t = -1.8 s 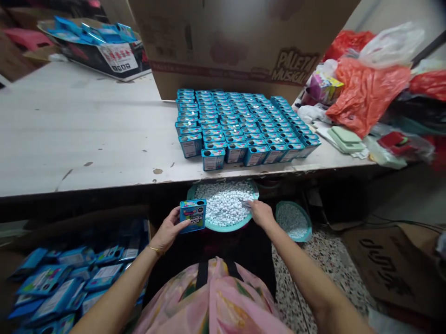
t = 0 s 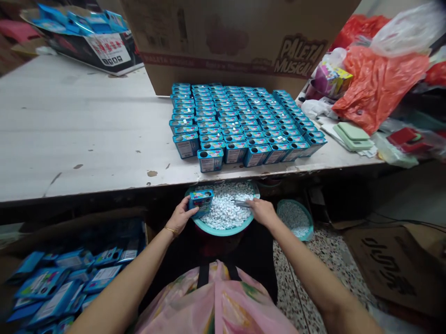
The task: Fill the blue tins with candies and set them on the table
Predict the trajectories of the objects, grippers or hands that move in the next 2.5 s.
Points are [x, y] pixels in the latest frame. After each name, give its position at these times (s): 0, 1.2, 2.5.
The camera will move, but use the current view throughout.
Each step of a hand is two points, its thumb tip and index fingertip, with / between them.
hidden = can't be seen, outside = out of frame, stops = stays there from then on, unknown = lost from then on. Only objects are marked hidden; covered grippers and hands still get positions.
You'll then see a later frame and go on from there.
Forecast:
thin metal scoop: [242, 204] [223, 198] [237, 197]
right hand: [252, 208]/[247, 203] [237, 198]/[233, 195] [242, 202]/[237, 194]

